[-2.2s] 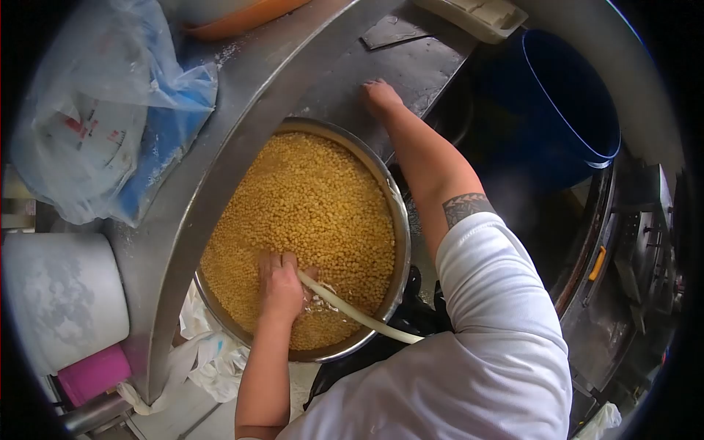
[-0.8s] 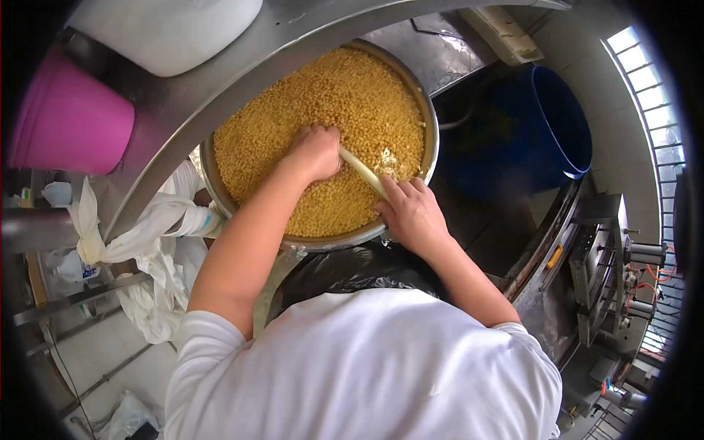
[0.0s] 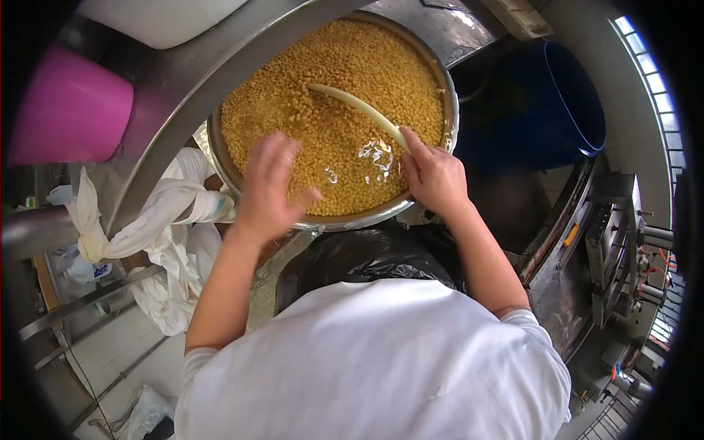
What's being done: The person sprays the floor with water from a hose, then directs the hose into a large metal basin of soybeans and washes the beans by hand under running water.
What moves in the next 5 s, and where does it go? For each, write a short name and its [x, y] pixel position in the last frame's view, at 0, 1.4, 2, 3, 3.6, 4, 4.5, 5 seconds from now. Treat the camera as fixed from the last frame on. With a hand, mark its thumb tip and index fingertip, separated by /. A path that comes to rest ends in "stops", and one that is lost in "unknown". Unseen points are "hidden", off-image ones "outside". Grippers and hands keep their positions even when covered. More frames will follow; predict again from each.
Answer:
left hand: [319, 187]/[297, 141] [243, 115]/[268, 118] [265, 113]/[285, 114] [271, 118]/[279, 113] [252, 111]/[256, 110] [257, 93]/[256, 99] [268, 84]/[262, 103] [286, 98]/[295, 108]

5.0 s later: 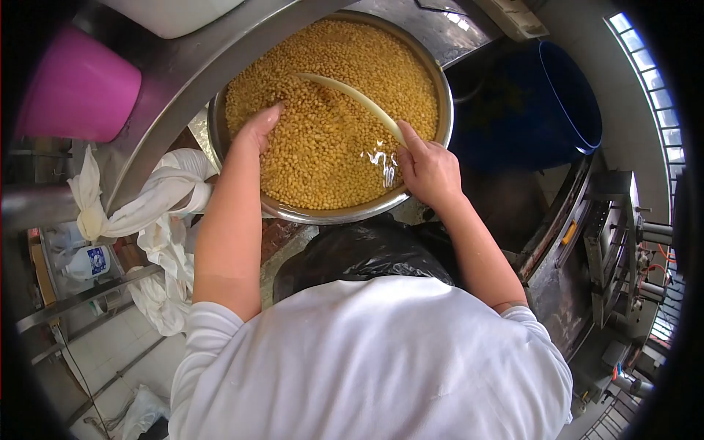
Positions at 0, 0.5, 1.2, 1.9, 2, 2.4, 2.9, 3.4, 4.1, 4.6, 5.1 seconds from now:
left hand: [284, 96]/[292, 107] [297, 102]/[310, 111] [297, 97]/[311, 106] [331, 187]/[330, 172] [332, 200]/[330, 182] [323, 197]/[321, 178] [314, 183]/[312, 178] [299, 162]/[297, 162] [302, 142]/[290, 150] [295, 142]/[285, 140] [307, 132]/[307, 138]

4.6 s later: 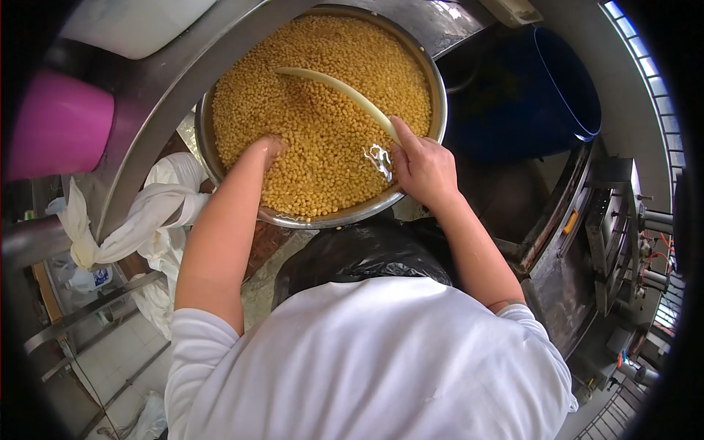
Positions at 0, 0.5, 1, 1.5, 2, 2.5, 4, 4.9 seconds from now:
cream rubber water hose: [352, 93] [351, 94] [351, 92] [350, 90] [348, 89] [350, 90] [418, 93] [451, 108]
left hand: [286, 142]/[277, 140] [297, 132]/[298, 137] [312, 123]/[303, 116] [317, 200]/[331, 173] [322, 221]/[339, 216] [329, 216]/[334, 214] [316, 155]/[314, 142] [280, 137]/[275, 138]
right hand: [397, 146]/[397, 116] [396, 146]/[398, 117] [397, 145]/[398, 116] [397, 144]/[398, 115] [396, 144]/[396, 114] [396, 145]/[396, 115] [474, 173]/[476, 133] [499, 168]/[497, 135]

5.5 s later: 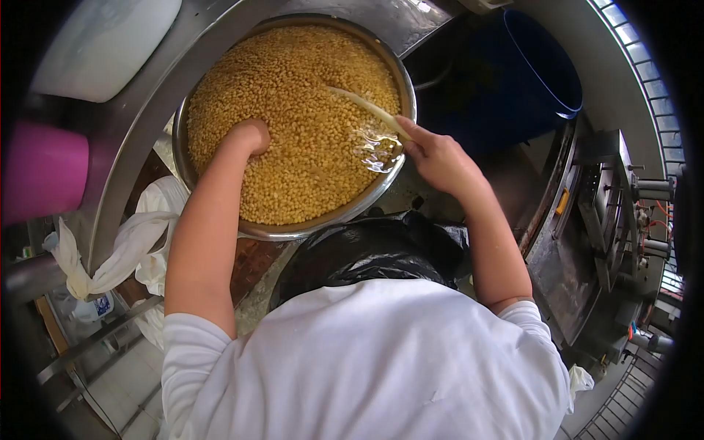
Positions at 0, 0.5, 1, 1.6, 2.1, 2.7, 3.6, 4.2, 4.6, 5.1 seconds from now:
cream rubber water hose: [376, 111] [365, 113] [368, 113] [363, 110] [358, 104] [344, 87] stops
large metal basin of soybeans: [295, 126] [295, 126] [295, 126] [295, 126] [294, 122] [290, 112] [287, 109] stops
left hand: [250, 148]/[247, 150] [266, 138]/[258, 140] [295, 141]/[278, 110] [261, 166]/[250, 168] [246, 174]/[241, 195] [236, 160]/[232, 183] [251, 142]/[245, 152] [297, 137]/[290, 108] [294, 132]/[283, 122] [291, 121]/[281, 121]
right hand: [411, 140]/[401, 114] [393, 141]/[387, 115] [397, 142]/[388, 116] [396, 142]/[387, 115] [393, 140]/[385, 112] [382, 121]/[373, 96] [378, 117]/[370, 92] stops

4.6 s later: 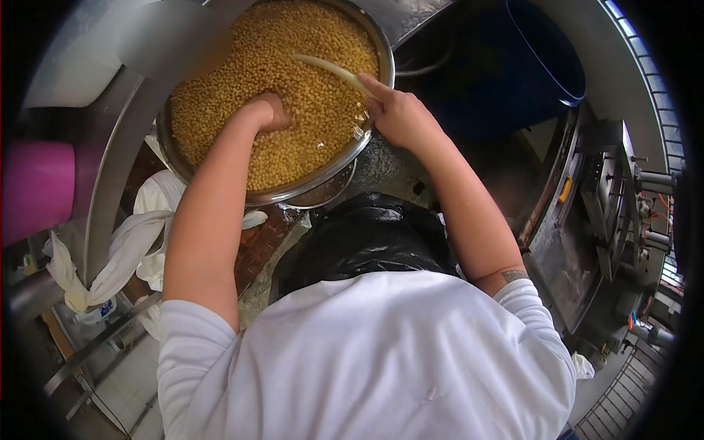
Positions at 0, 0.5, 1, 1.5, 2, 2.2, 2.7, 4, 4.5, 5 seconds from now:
left hand: [286, 121]/[276, 110] [284, 110]/[273, 110] [290, 105]/[279, 103] [278, 86]/[281, 95] [282, 73]/[294, 84] [281, 75]/[296, 85] [292, 90]/[273, 68] [313, 127]/[315, 116] [281, 95]/[273, 78] [254, 80]/[239, 87]

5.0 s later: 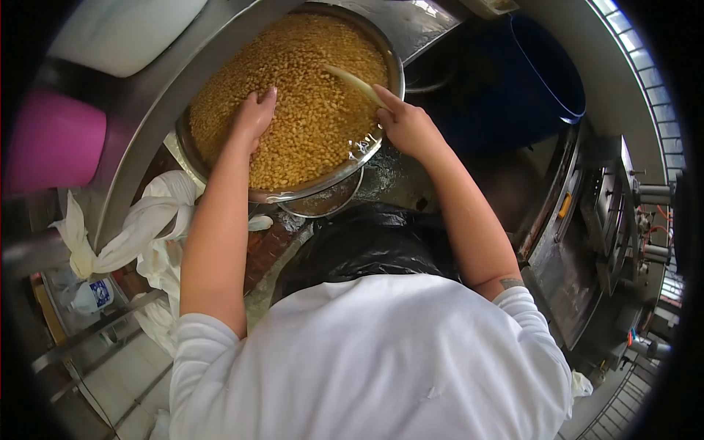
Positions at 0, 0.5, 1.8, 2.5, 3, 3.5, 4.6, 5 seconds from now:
cream rubber water hose: [356, 82] [356, 82] [354, 81] [355, 82] [344, 101] [295, 143] [319, 211] [313, 204]
left hand: [273, 86]/[257, 92] [263, 87]/[274, 95] [268, 74]/[288, 84] [284, 118]/[259, 89] [279, 145]/[256, 120] [326, 159]/[298, 133] [298, 165]/[278, 164] [293, 162]/[275, 159]
right hand: [380, 109]/[377, 84] [380, 110]/[377, 85] [380, 109]/[376, 84] [381, 110]/[378, 86] [385, 151]/[378, 112] [339, 191]/[320, 154] [369, 49]/[367, 50] [354, 45]/[360, 36]

